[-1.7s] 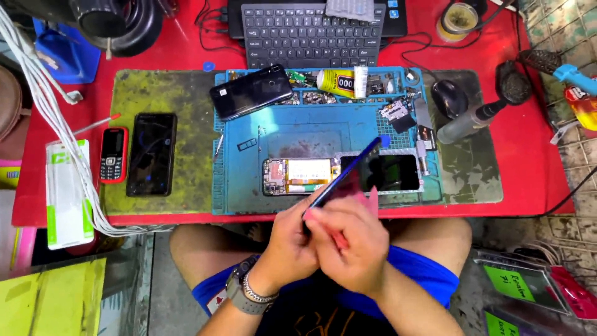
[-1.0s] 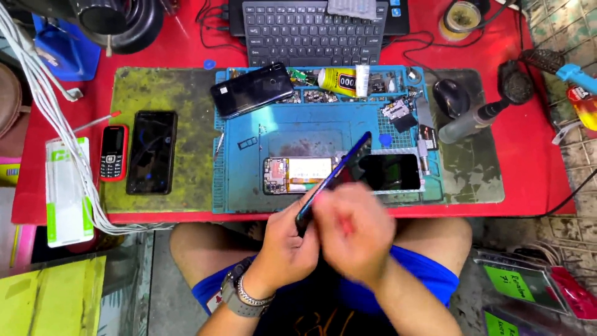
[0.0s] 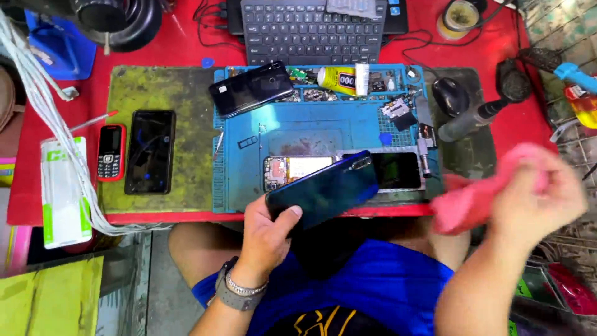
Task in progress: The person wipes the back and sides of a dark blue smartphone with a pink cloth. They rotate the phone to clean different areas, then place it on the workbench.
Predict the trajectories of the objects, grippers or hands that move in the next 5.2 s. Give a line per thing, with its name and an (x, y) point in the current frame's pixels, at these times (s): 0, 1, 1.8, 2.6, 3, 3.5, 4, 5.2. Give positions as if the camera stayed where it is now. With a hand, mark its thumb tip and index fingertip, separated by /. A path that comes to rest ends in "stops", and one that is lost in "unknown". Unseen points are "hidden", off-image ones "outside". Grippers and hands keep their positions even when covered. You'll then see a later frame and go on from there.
dark blue smartphone back cover: (324, 192) (318, 191) (344, 167) (345, 167) (343, 168) (320, 180) (324, 177) (359, 179)
pink cloth: (485, 194) (495, 192) (495, 192) (495, 192) (495, 192) (495, 192) (495, 192) (365, 230)
clear spray bottle with black nozzle: (471, 120) (489, 129) (333, 182) (324, 192) (410, 154) (496, 115) (488, 124) (488, 124)
left hand: (299, 206)/(306, 197) (296, 201)/(302, 188) (331, 203)/(332, 173) (328, 204)/(325, 177) (326, 205)/(323, 180) (299, 202)/(297, 178) (298, 195)/(303, 174) (348, 218)/(347, 200)
right hand: (524, 168)/(507, 159) (490, 120)/(525, 96) (346, 202)/(328, 157) (341, 203)/(318, 164) (344, 205)/(317, 157) (486, 115)/(524, 85) (518, 137)/(550, 109) (364, 174)/(359, 167)

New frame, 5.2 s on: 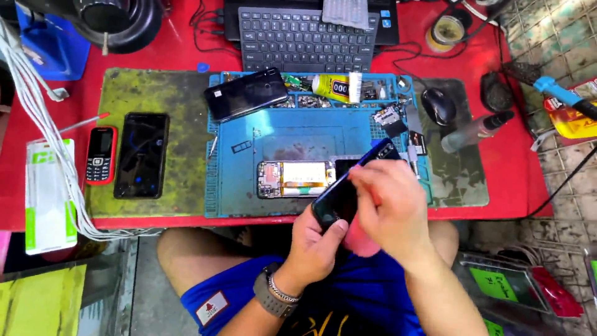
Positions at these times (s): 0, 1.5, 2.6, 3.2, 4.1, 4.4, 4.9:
dark blue smartphone back cover: (353, 183) (349, 183) (327, 195) (351, 180) (304, 184) (318, 217) (277, 212)
pink cloth: (362, 229) (337, 232) (367, 211) (317, 197) (344, 266) (352, 260) (340, 233)
left hand: (342, 221)/(341, 203) (326, 230)/(333, 218) (309, 230)/(315, 202) (312, 247)/(327, 242) (284, 232)/(268, 188) (265, 256)/(296, 232) (297, 231)/(302, 192)
right hand: (358, 178)/(353, 171) (321, 214)/(309, 206) (380, 172)/(376, 162) (310, 223)/(292, 200) (363, 215)/(353, 197) (341, 215)/(343, 227) (325, 233)/(322, 220)

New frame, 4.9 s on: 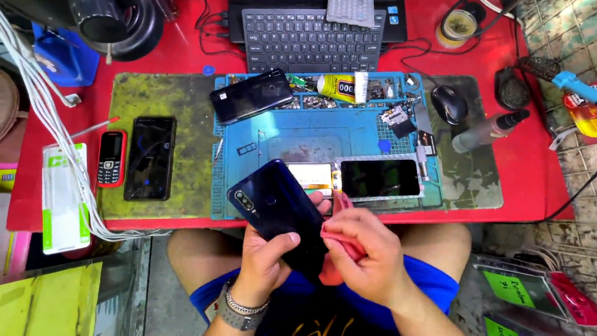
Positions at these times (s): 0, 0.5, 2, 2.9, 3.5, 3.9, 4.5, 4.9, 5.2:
dark blue smartphone back cover: (280, 217) (283, 210) (306, 232) (299, 238) (304, 244) (302, 232) (295, 213) (274, 203) (280, 206)
pink cloth: (339, 245) (335, 243) (349, 210) (335, 233) (331, 216) (326, 212) (344, 250) (344, 240) (327, 265)
left hand: (300, 236)/(306, 196) (300, 213)/(307, 194) (316, 234)/(328, 226) (305, 224)/(305, 214) (310, 229)/(311, 215) (313, 209)/(308, 211) (306, 201)/(304, 197) (276, 187)/(274, 177) (288, 207)/(276, 181)
right hand: (329, 239)/(326, 226) (327, 226)/(329, 218) (357, 181)/(358, 173) (332, 255)/(323, 248) (328, 223)/(320, 222) (327, 220)/(321, 216) (334, 227)/(328, 217) (331, 255)/(324, 248) (344, 232)/(344, 227)

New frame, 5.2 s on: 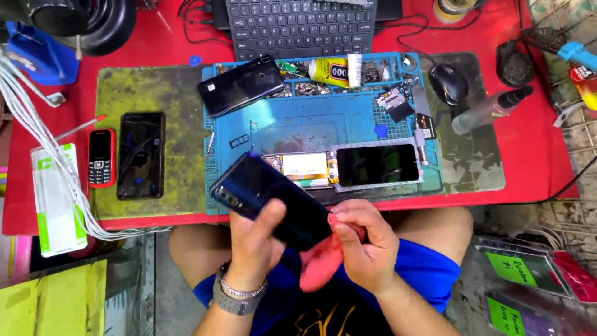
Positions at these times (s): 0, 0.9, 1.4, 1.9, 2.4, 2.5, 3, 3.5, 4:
dark blue smartphone back cover: (272, 202) (270, 216) (275, 222) (288, 214) (284, 217) (285, 216) (270, 217) (236, 205) (261, 202)
pink cloth: (323, 259) (332, 218) (341, 199) (341, 260) (337, 268) (335, 259) (327, 269) (319, 257) (331, 242)
left hand: (280, 203)/(268, 176) (320, 225)/(315, 211) (321, 233)/(319, 225) (321, 254)/(322, 236) (317, 249)/(309, 234) (319, 247)/(313, 237) (303, 244)/(293, 224) (278, 233)/(271, 224) (300, 217)/(287, 191)
right hand: (340, 225)/(339, 220) (328, 217)/(327, 208) (332, 223)/(327, 216) (352, 241)/(354, 228) (344, 262)/(324, 258) (338, 240)/(323, 240) (334, 267)/(317, 266) (314, 278)/(297, 286) (338, 241)/(330, 230)

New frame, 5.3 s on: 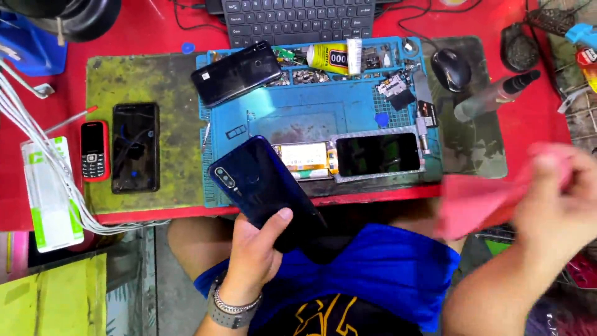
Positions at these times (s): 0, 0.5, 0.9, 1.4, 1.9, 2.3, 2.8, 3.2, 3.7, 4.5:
dark blue smartphone back cover: (265, 194) (290, 194) (299, 195) (290, 193) (274, 195) (274, 216) (274, 219) (276, 193) (282, 195) (316, 190)
pink cloth: (499, 194) (522, 157) stops
left hand: (288, 212)/(284, 191) (311, 213)/(316, 213) (318, 214)/(324, 208) (310, 210)/(311, 213) (291, 217)/(290, 200) (288, 231)/(295, 219) (284, 230)/(297, 215) (283, 210)/(277, 188) (250, 190)/(299, 167) (305, 192)/(304, 177)
right hand: (545, 156)/(543, 154) (341, 211)/(339, 200) (342, 205)/(340, 204) (344, 203)/(341, 207) (343, 235)/(340, 218) (325, 244)/(351, 249) (344, 228)/(347, 229) (343, 224)/(334, 210) (339, 239)/(345, 196) (354, 213)/(343, 191)

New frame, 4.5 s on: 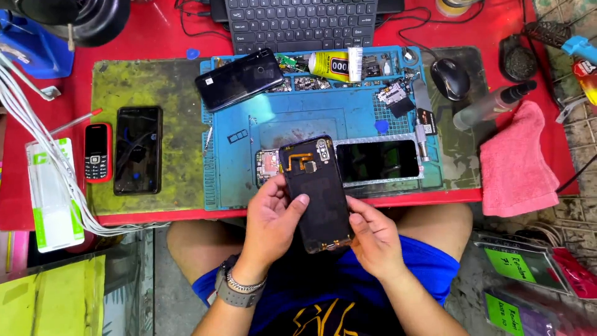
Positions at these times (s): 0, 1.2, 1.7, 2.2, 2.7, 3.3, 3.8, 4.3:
dark blue smartphone back cover: (316, 194) (324, 175) (321, 178) (316, 180) (279, 203) (283, 186) (299, 195) (313, 192)
left hand: (306, 196)/(305, 181) (304, 195)/(306, 181) (300, 197)/(298, 180) (302, 199)/(277, 159) (281, 255)/(292, 169) (284, 211)/(289, 162) (313, 211)/(294, 170) (295, 201)/(315, 194)
right hand: (353, 217)/(343, 196) (356, 218)/(346, 197) (354, 221)/(345, 199) (343, 225)/(335, 213) (328, 268)/(333, 238) (319, 272)/(324, 249) (323, 241)/(324, 203) (341, 226)/(338, 214)

